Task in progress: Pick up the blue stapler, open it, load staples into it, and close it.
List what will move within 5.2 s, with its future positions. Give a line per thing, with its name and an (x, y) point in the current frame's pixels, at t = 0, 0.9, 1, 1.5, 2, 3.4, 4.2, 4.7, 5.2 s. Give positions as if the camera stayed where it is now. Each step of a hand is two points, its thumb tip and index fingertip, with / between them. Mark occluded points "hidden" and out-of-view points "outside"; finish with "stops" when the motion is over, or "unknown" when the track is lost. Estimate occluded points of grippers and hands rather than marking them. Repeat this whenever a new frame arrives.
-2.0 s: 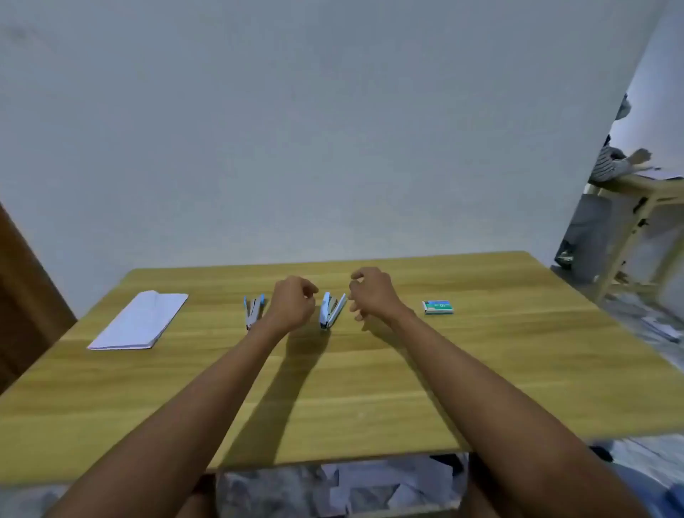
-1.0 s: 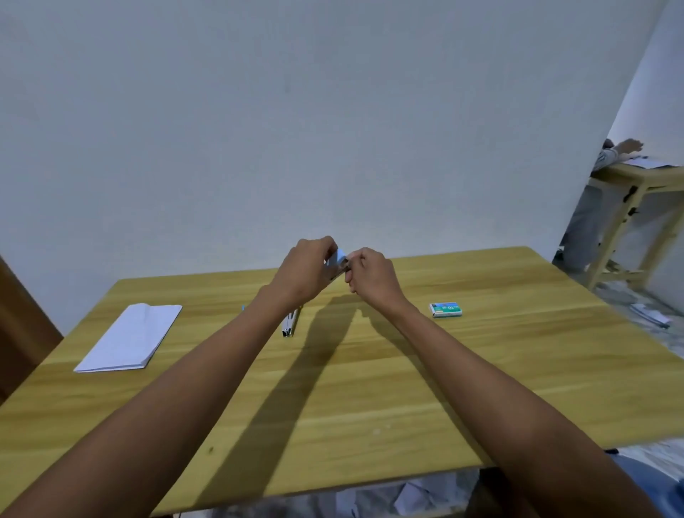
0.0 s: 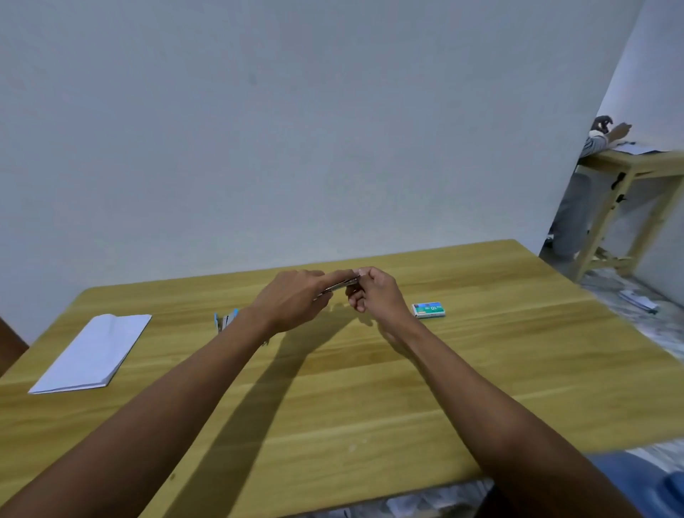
light blue stapler: (329, 286) (317, 292) (319, 294) (317, 238) (324, 244) (333, 245) (313, 261) (333, 248) (313, 261)
left hand: (332, 289)/(358, 264) (315, 293)/(332, 282) (309, 296)/(335, 285) (293, 239)/(313, 246) (297, 243)/(328, 247) (319, 248)/(344, 225) (346, 233)/(319, 276) (343, 239)/(323, 256) (302, 261)/(329, 246)
right hand: (361, 272)/(349, 280) (347, 280)/(335, 287) (345, 283)/(333, 291) (342, 254)/(324, 250) (351, 246)/(338, 241) (353, 235)/(345, 234) (344, 235)/(335, 233) (342, 238)/(333, 238) (333, 251)/(322, 258)

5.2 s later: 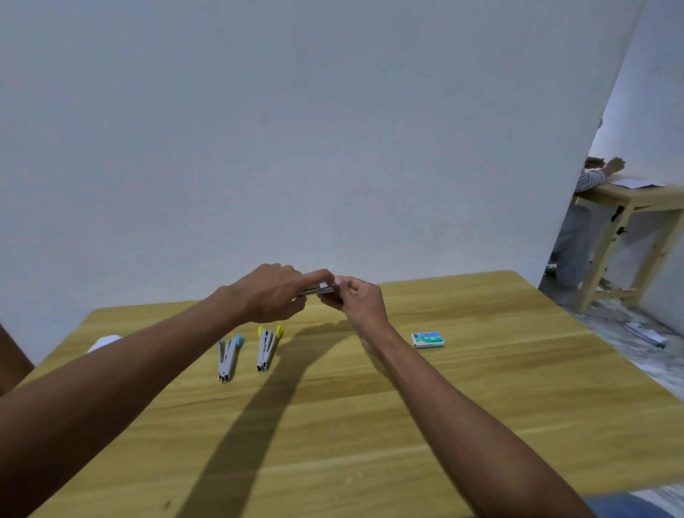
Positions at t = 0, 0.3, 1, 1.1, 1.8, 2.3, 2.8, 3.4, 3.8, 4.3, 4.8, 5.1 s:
light blue stapler: (315, 289) (310, 290) (329, 277) (334, 274) (349, 264) (349, 243) (339, 238) (338, 238) (338, 240) (326, 259) (349, 240) (345, 265)
left hand: (305, 289)/(331, 275) (297, 291)/(328, 279) (288, 289)/(304, 286) (288, 288)/(302, 288) (335, 268)/(349, 267) (322, 263)/(349, 248) (314, 261)/(330, 250) (316, 264)/(329, 255) (317, 264)/(325, 257) (321, 267)/(333, 261) (320, 258)/(339, 251) (322, 282)/(323, 285)
right hand: (335, 279)/(324, 286) (334, 277)/(324, 283) (344, 278)/(330, 279) (344, 284)/(327, 282) (358, 281)/(356, 267) (356, 272)/(355, 242) (349, 270)/(346, 232) (347, 274)/(349, 230) (354, 269)/(337, 240) (346, 273)/(333, 251) (362, 265)/(358, 256) (355, 280)/(338, 276)

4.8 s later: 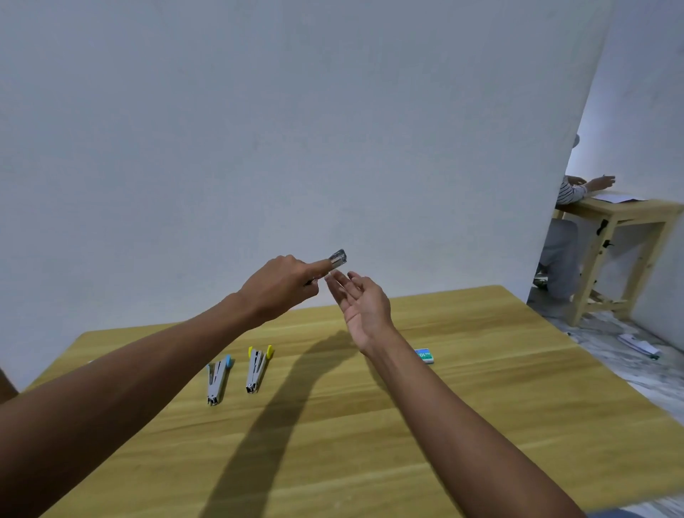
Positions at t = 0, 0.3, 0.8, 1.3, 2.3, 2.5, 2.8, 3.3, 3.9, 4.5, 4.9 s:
light blue stapler: (333, 261) (331, 285) (317, 331) (315, 387) (299, 381) (299, 381) (299, 381) (299, 381) (299, 381) (318, 389) (316, 387)
small green and blue staple box: (423, 356) (423, 356) (423, 356) (425, 355) (429, 354) (426, 352) (407, 356) (399, 355) (415, 357) stops
strip of staples: hidden hidden hidden hidden hidden hidden hidden hidden (387, 347) (355, 372) (350, 371)
left hand: (308, 278)/(326, 270) (311, 301)/(311, 304) (309, 343)/(311, 334) (321, 387)/(320, 372) (401, 365)/(406, 364) (403, 368)/(400, 363) (397, 368)/(392, 353) (395, 368)/(390, 354) (346, 347)/(350, 344) (328, 395)/(344, 378) (330, 391)/(331, 385)
right hand: (350, 283)/(345, 275) (343, 298)/(326, 295) (353, 361)/(344, 350) (381, 367)/(370, 379) (437, 348)/(436, 345) (439, 342)/(436, 336) (408, 357)/(408, 358) (405, 362)/(408, 360) (387, 353)/(387, 343) (359, 377)/(358, 368) (351, 377)/(351, 367)

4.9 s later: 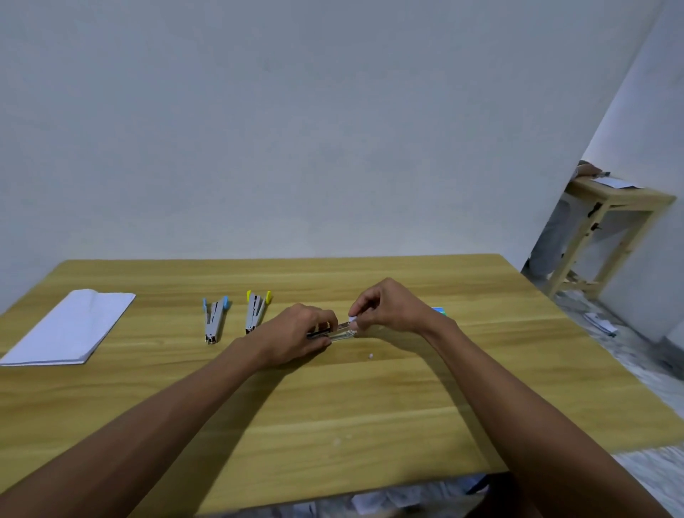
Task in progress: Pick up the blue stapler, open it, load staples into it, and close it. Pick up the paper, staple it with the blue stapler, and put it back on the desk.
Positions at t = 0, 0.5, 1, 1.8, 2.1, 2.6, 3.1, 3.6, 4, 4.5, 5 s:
light blue stapler: (326, 333) (318, 332) (314, 332) (319, 313) (329, 309) (364, 316) (364, 316) (341, 315) (294, 257) (132, 239) (37, 275)
folded white paper: (72, 327) (72, 327) (72, 327) (72, 327) (72, 327) (72, 327) (72, 327) (72, 327) (72, 327) (66, 326) (48, 280)
left hand: (331, 339)/(333, 333) (332, 337)/(329, 334) (331, 336)/(333, 330) (310, 325)/(313, 312) (318, 313)/(319, 308) (368, 294)/(366, 299) (403, 317)/(406, 313) (319, 333)/(312, 321) (307, 289)/(304, 285) (54, 344)/(4, 349) (57, 314)/(33, 315)
right hand: (353, 328)/(353, 318) (350, 328)/(346, 321) (355, 340)/(346, 320) (334, 330)/(346, 337) (340, 320)/(347, 330) (450, 295)/(440, 295) (438, 316)/(432, 316) (371, 301)/(363, 298) (326, 242)/(306, 257) (208, 205)/(188, 230) (110, 263)/(134, 278)

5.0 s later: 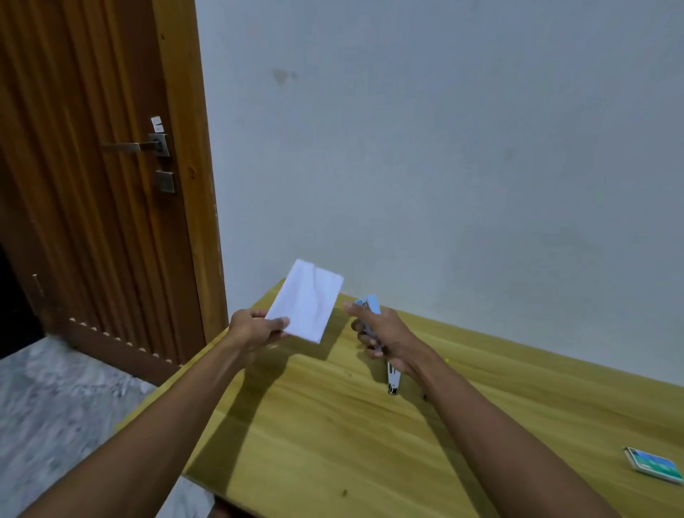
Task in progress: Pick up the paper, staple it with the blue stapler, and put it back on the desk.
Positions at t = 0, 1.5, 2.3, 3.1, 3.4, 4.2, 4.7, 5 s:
light blue stapler: (370, 318) (371, 303) (383, 296) (392, 308) (375, 307) (368, 297) (385, 286) (376, 284)
folded white paper: (306, 301) (311, 289) (316, 294) (317, 273) (315, 270) (319, 267) (316, 268) (309, 269)
left hand: (290, 324)/(276, 320) (305, 305)/(303, 308) (323, 315)/(317, 300) (335, 290)/(324, 291) (336, 286)/(318, 280) (339, 284)/(324, 278) (335, 286)/(321, 280) (312, 288)/(303, 288)
right hand: (345, 300)/(351, 314) (341, 297)/(349, 301) (357, 282)/(364, 299) (370, 286)/(370, 301) (377, 286)/(360, 305) (358, 280)/(351, 294) (353, 283)/(361, 285) (344, 288)/(358, 284)

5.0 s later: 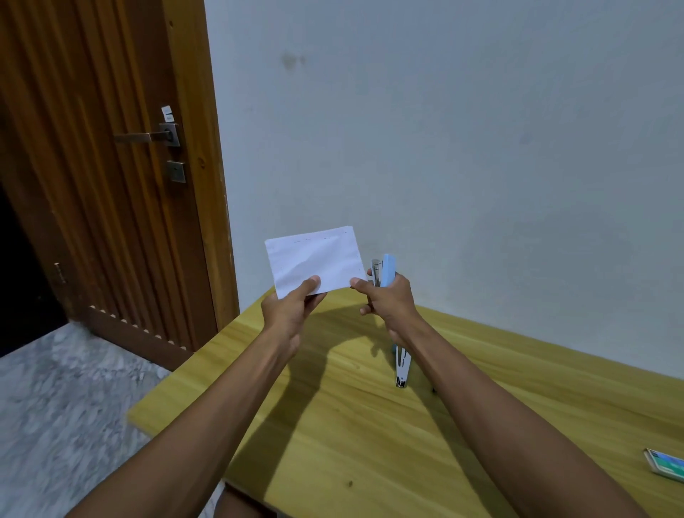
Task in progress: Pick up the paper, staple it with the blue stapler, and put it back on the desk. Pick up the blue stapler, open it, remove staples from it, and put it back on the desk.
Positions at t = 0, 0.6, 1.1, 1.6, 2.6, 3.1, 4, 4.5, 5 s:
light blue stapler: (385, 276) (352, 341) (367, 349) stops
grey stapler with blue tips: (402, 365) (402, 365) (402, 365) (409, 369) (528, 334) (549, 329) (553, 326) (554, 346) (535, 353)
folded white paper: (316, 261) (279, 331) (271, 339) (281, 341) stops
left hand: (320, 280)/(311, 279) (279, 345)/(249, 323) (307, 326)/(311, 317) (395, 360)/(391, 353) (484, 346)/(492, 312) (494, 322)/(485, 312) (536, 332)/(525, 319) (529, 346)/(551, 337) (512, 356)/(518, 340)
right hand: (352, 279)/(366, 275) (354, 345)/(363, 349) (419, 331)/(416, 333) (414, 345)/(416, 358) (564, 315)/(540, 318) (602, 339)/(580, 336) (539, 294)/(523, 319) (539, 322)/(528, 341) (531, 337)/(521, 352)

